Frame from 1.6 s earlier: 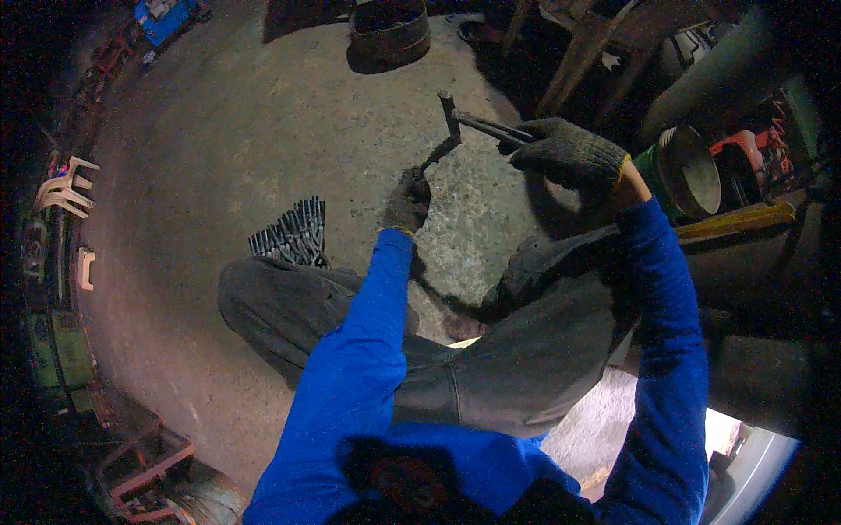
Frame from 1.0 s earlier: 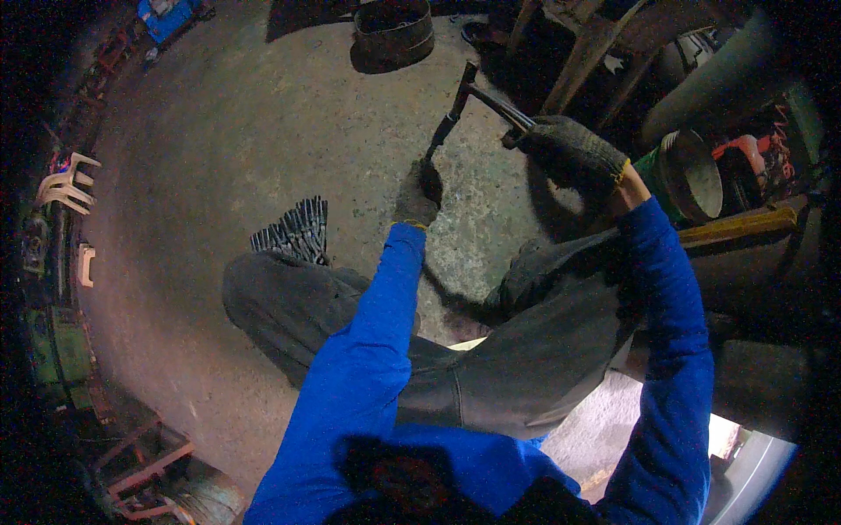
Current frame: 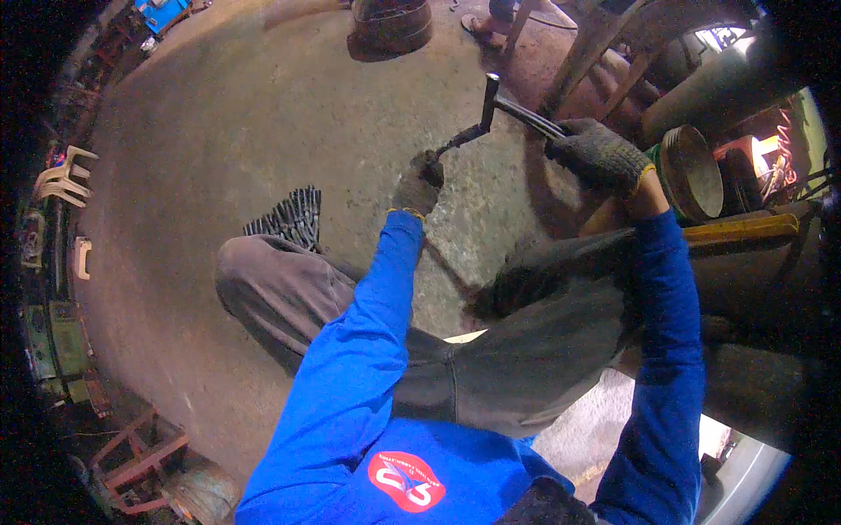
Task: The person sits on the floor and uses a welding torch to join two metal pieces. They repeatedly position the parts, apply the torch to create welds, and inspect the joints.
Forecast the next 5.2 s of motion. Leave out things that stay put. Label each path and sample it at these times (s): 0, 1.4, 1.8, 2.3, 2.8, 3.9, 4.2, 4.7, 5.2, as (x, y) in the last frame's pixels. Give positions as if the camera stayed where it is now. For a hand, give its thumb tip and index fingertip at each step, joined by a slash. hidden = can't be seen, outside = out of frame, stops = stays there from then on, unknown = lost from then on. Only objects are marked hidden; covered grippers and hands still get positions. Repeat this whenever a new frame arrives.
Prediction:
metal hammer with twin-rod handle: (520, 113) (510, 72) (507, 93) (473, 119) (481, 114) (482, 97) (478, 88) stops
dark metal rod with socket end: (463, 138) (441, 127) (448, 131) (418, 154) (425, 152) (430, 136) stops
left hand: (417, 156)/(422, 153) (409, 153)/(419, 152) (422, 163)/(421, 164) (412, 178)/(422, 176) (424, 184)/(434, 186) (440, 176)/(450, 175) (433, 172)/(445, 171) stops
right hand: (551, 148)/(559, 154) (556, 114)/(542, 105) (536, 132)/(529, 124) (513, 147)/(522, 151) (519, 146)/(522, 146) (519, 133)/(517, 137) (515, 125)/(511, 127) stops

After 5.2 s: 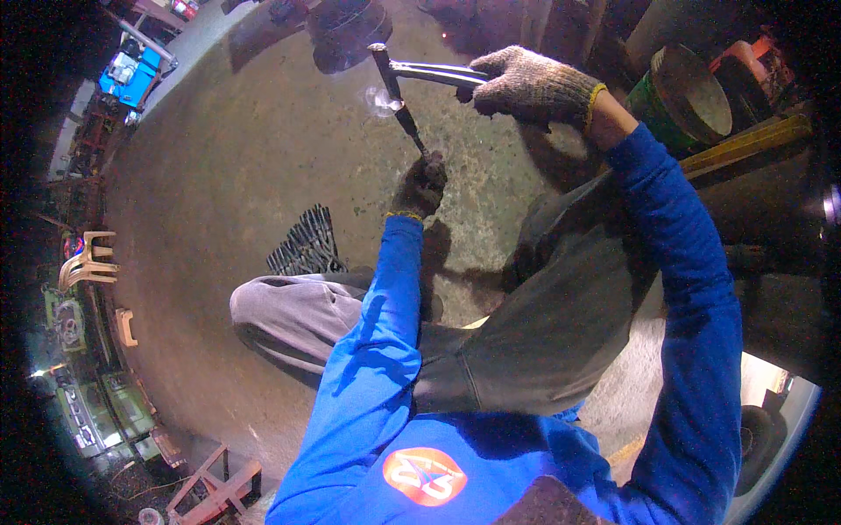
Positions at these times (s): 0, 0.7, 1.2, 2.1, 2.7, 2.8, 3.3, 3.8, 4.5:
metal hammer with twin-rod handle: (426, 72) (418, 68) (425, 66) (435, 82) (446, 86) (434, 115) (452, 167) (454, 170) (439, 176)
dark metal rod with socket end: (407, 123) (403, 125) (406, 120) (417, 131) (379, 152) (394, 174) (399, 190) (402, 185) (411, 182)
left hand: (422, 157)/(433, 155) (415, 160)/(417, 155) (418, 154)/(427, 152) (410, 160)/(422, 156) (365, 142)/(366, 147) (387, 170)/(378, 173) (381, 183)/(372, 187) (375, 189)/(375, 184) (395, 175)/(390, 177)
right hand: (473, 97)/(472, 98) (475, 97)/(466, 92) (480, 95)/(468, 86) (485, 99)/(495, 102) (478, 113)/(487, 111) (453, 156)/(448, 148) (450, 187)/(460, 193) (459, 192)/(469, 193) (447, 199)/(457, 192)

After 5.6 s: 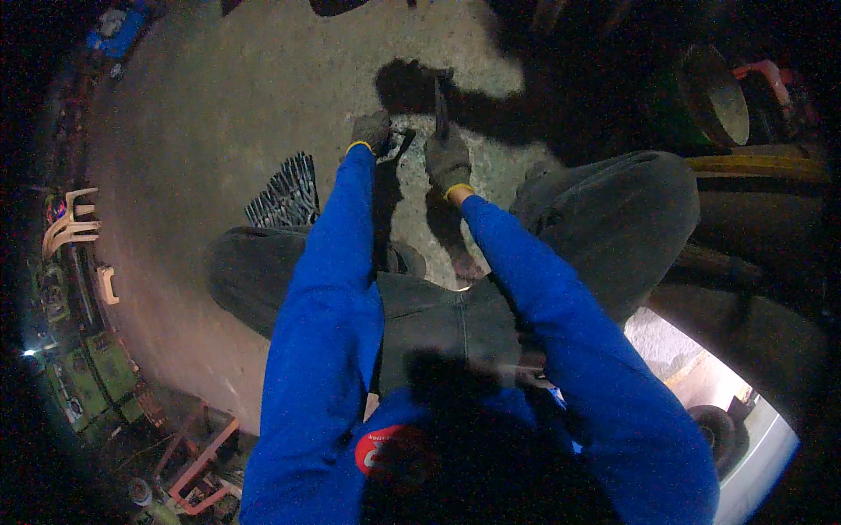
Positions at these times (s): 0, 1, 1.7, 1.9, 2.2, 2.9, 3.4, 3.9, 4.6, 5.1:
metal hammer with twin-rod handle: (442, 110) (426, 123) (430, 120) (429, 106) (422, 117) (410, 132) (424, 117) (433, 110) (439, 111) (431, 126)
dark metal rod with socket end: (399, 133) (404, 127) (399, 130) (398, 130) (399, 130) (392, 136) (399, 131) (405, 131) (408, 139) (415, 141)
left hand: (384, 139)/(382, 127) (388, 122)/(384, 117) (380, 147)/(380, 142) (381, 146)/(376, 142) (382, 146)/(376, 145) (380, 154)/(373, 151) (380, 140)/(375, 140) (390, 147)/(385, 143) (400, 147)/(390, 141) (410, 150)/(398, 146)
right hand: (428, 137)/(438, 131) (425, 156)/(435, 156) (425, 148)/(437, 142) (417, 146)/(425, 136) (416, 150)/(426, 145) (412, 161)/(424, 158) (419, 153)/(428, 148) (424, 142)/(433, 143) (431, 144)/(441, 142) (429, 164)/(440, 157)

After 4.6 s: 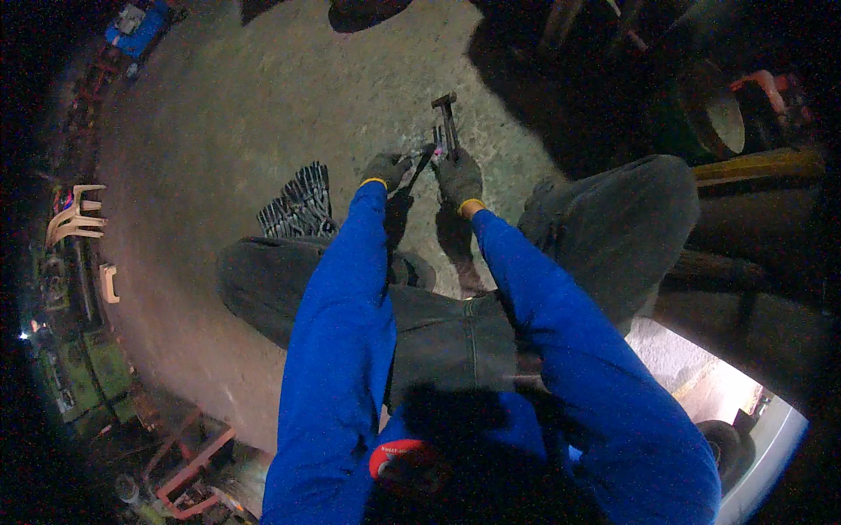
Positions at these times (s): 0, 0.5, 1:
metal hammer with twin-rod handle: (449, 126) (442, 140) (441, 162)
dark metal rod with socket end: (418, 154) (426, 155) (423, 173)
right hand: (442, 157)/(450, 156) (440, 176)/(449, 171) (446, 180)/(454, 176)

